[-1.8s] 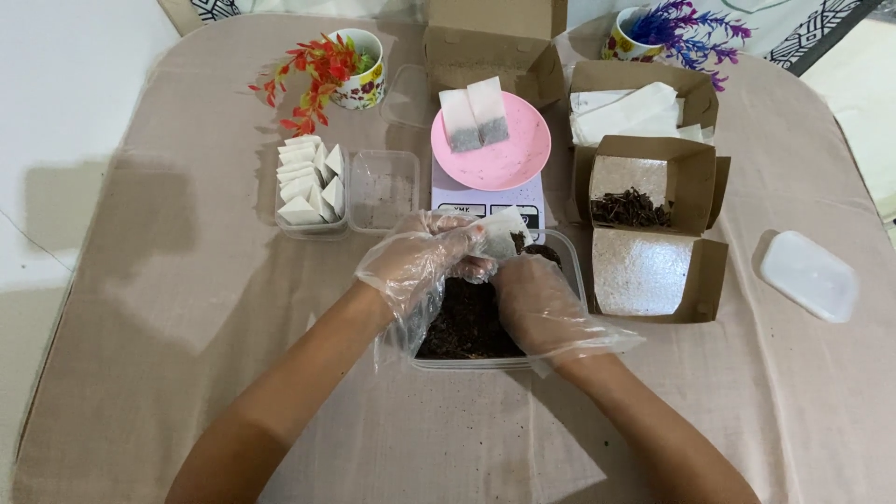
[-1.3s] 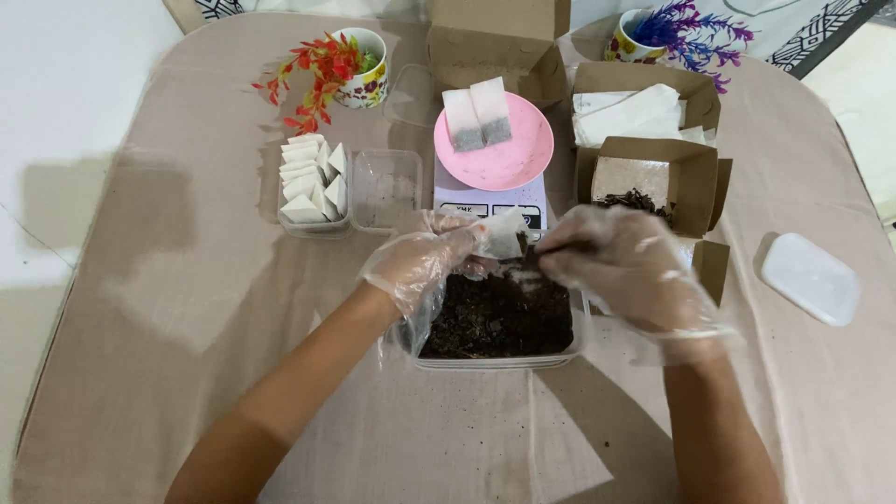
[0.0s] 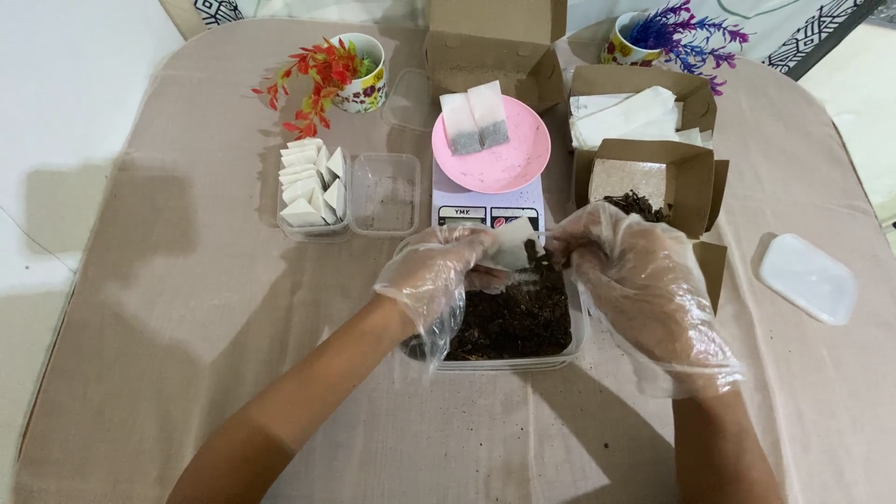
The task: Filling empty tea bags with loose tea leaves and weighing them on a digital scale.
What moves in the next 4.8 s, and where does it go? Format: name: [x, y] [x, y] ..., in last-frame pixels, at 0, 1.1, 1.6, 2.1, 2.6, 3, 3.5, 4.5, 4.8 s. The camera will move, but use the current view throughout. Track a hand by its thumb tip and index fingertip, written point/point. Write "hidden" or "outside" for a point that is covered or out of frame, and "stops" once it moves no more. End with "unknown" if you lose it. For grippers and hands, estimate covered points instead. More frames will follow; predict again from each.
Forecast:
white paper tea bag: [511, 245] [527, 259] [526, 231] [525, 238] [516, 239] [511, 230] [519, 244] [535, 236] [524, 250]
left hand: [494, 239]/[503, 237] [505, 273]/[515, 248] [513, 260]/[514, 250] [516, 235]/[506, 223] [520, 238]/[509, 230] [503, 231]/[494, 222] [506, 233]/[509, 224] [502, 256]/[518, 215] [511, 250]/[527, 224]
right hand: [568, 253]/[547, 237] [552, 243]/[548, 250] [522, 248]/[516, 246] [516, 261]/[510, 253] [515, 269]/[505, 254] [525, 249]/[514, 237] [528, 242]/[515, 233] [539, 237]/[533, 226] [530, 251]/[518, 232]

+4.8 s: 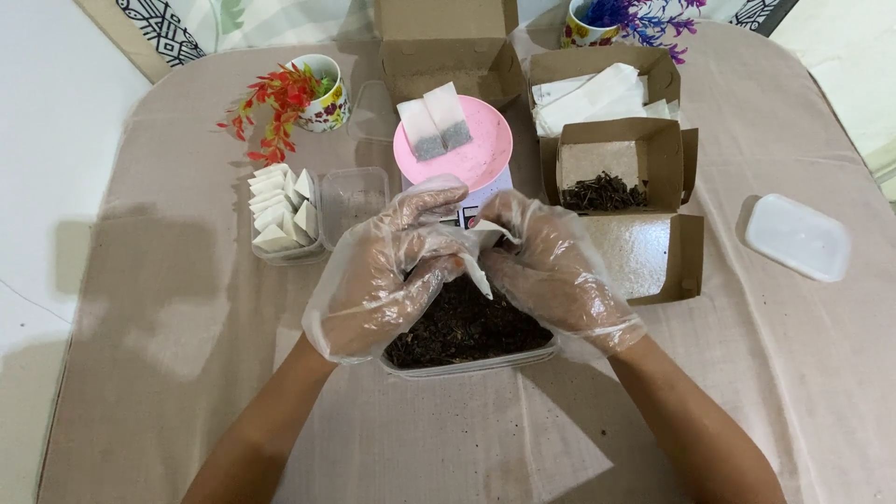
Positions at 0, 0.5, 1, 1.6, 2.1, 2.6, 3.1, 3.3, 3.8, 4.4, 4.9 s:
white paper tea bag: [479, 249] [455, 222] [467, 230] [465, 234] [468, 285] [462, 237] [460, 234] [457, 235] [467, 231] [454, 225] [477, 221]
left hand: [461, 252]/[477, 223] [443, 227]/[439, 223] [460, 234]/[446, 240] [458, 240]/[438, 258] [468, 265]/[446, 280] [444, 233]/[417, 253] [443, 241]/[424, 248] [447, 242]/[426, 245] [455, 235]/[442, 240] [444, 245]/[456, 245] [453, 267]/[465, 261]
right hand: [487, 249]/[473, 231] [493, 252]/[472, 250] [455, 262]/[446, 242] [456, 252]/[469, 246] [497, 239]/[495, 240] [471, 265]/[458, 262] [475, 257]/[484, 262] [476, 261]/[488, 257] [479, 267]/[474, 240] [473, 248]/[467, 259] [497, 219]/[494, 218]

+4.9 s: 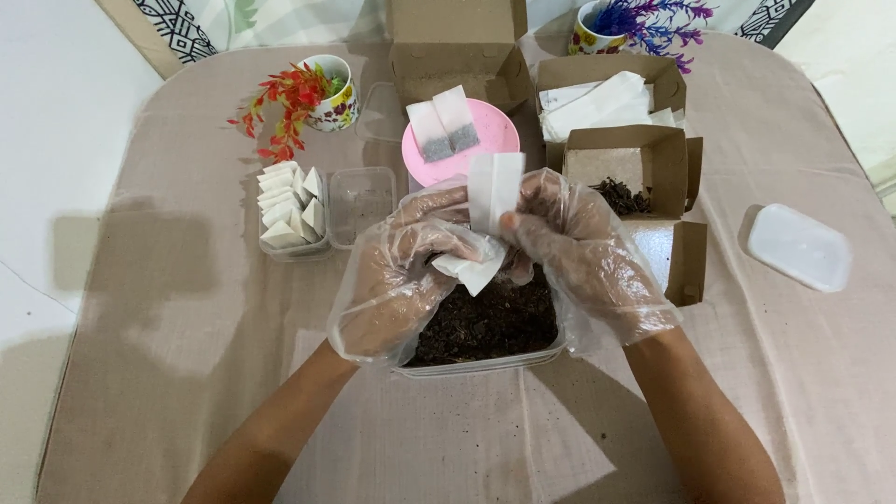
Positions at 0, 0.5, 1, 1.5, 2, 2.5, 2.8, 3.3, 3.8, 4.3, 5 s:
white paper tea bag: [487, 221] [482, 221] [463, 224] [480, 259] [488, 255] [528, 227] [498, 267] [484, 261] [480, 128] [459, 129] [459, 129]
left hand: [464, 265]/[474, 260] [467, 249]/[468, 234] [460, 242]/[432, 253] [474, 253]/[450, 260] [466, 252]/[449, 247] [454, 231]/[452, 218] [507, 284]/[491, 221] [495, 276]/[497, 282] [468, 271]/[473, 285] [462, 266]/[466, 282] [452, 231]/[439, 254]
right hand: [506, 220]/[502, 219] [489, 241]/[473, 215] [481, 241]/[471, 229] [478, 248]/[475, 241] [497, 243]/[489, 237] [533, 232]/[519, 223] [515, 253]/[511, 249] [510, 249]/[501, 239] [509, 105]/[500, 101] [504, 84]/[493, 82] [482, 305]/[478, 286]

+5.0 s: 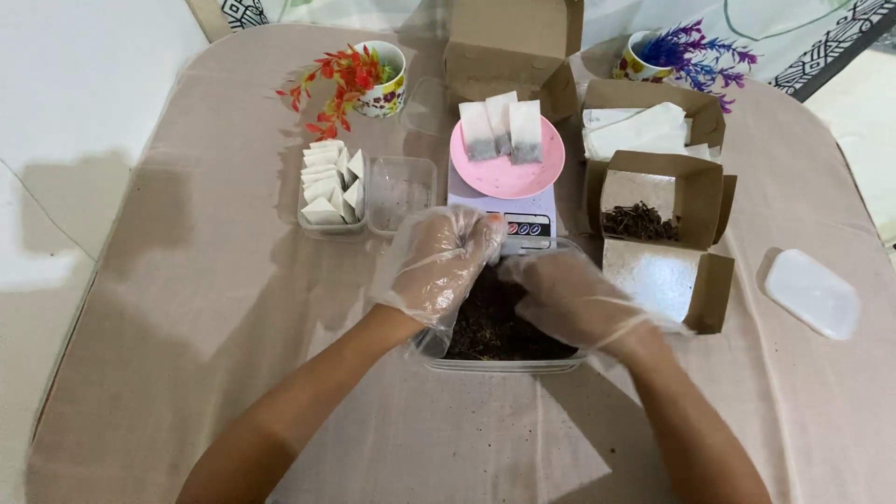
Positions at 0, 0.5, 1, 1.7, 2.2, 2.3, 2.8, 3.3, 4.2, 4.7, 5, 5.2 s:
left hand: [500, 227]/[482, 248] [500, 220]/[485, 237] [495, 221]/[481, 239] [493, 216]/[479, 236] [491, 216]/[480, 238] [490, 220]/[479, 236] [492, 219]/[479, 238] [494, 215]/[478, 239] [491, 219]/[476, 242] [487, 212]/[479, 226] stops
right hand: [516, 304]/[511, 286] [513, 289]/[512, 286] [594, 227]/[580, 228] [491, 313]/[487, 299] [503, 305]/[494, 294] [485, 329]/[473, 313] [519, 275]/[507, 262] [557, 243]/[544, 239] [545, 264]/[538, 260] [505, 288]/[497, 281] [488, 299]/[481, 292] [515, 275]/[507, 272]

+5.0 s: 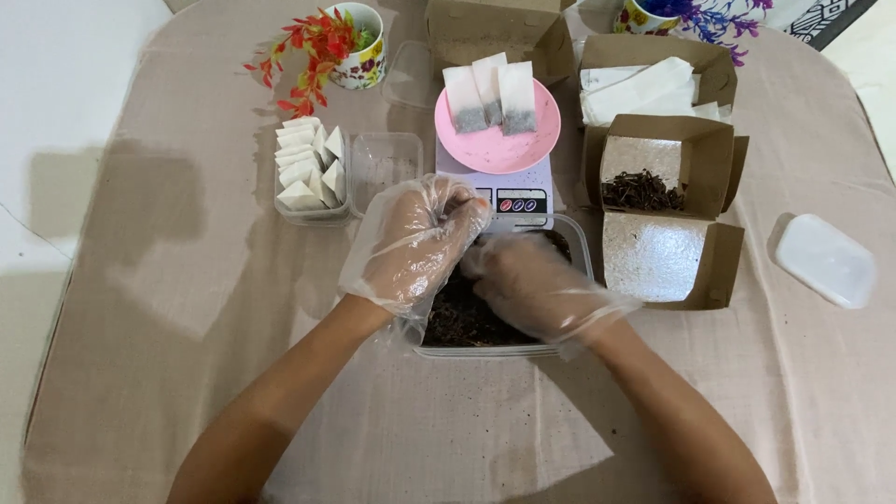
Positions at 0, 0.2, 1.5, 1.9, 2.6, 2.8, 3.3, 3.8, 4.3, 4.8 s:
left hand: [477, 198]/[467, 214] [476, 199]/[466, 213] [476, 201]/[467, 221] [476, 199]/[466, 219] [475, 197]/[468, 221] [472, 197]/[465, 216] [474, 204]/[434, 228] [479, 202]/[469, 217] stops
right hand: [482, 284]/[474, 277] [509, 259]/[501, 255] [492, 271]/[479, 265] [466, 273]/[472, 271] [477, 274]/[477, 280] [511, 252]/[500, 251] [686, 161]/[663, 165] [482, 292]/[466, 267] [501, 249]/[498, 239] [490, 286]/[490, 271]

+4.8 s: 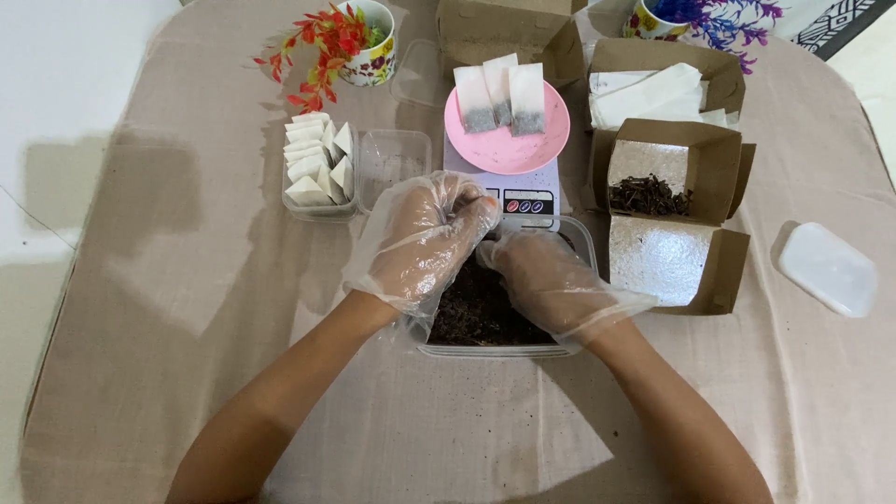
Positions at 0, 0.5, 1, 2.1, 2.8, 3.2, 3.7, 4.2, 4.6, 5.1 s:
left hand: [487, 200]/[477, 215] [489, 202]/[479, 216] [490, 199]/[478, 216] [487, 201]/[477, 221] [486, 202]/[458, 227] [482, 201]/[449, 228] [489, 201]/[479, 218] [488, 200]/[476, 218] [486, 200]/[464, 227] [495, 196]/[477, 224]
right hand: [497, 286]/[497, 271] [540, 250]/[539, 245] [517, 268]/[519, 264] [503, 268]/[498, 266] [668, 166]/[655, 166] [656, 163]/[626, 183] [495, 297]/[482, 283] [534, 247]/[527, 242] [661, 164]/[652, 181] [526, 292]/[521, 292]

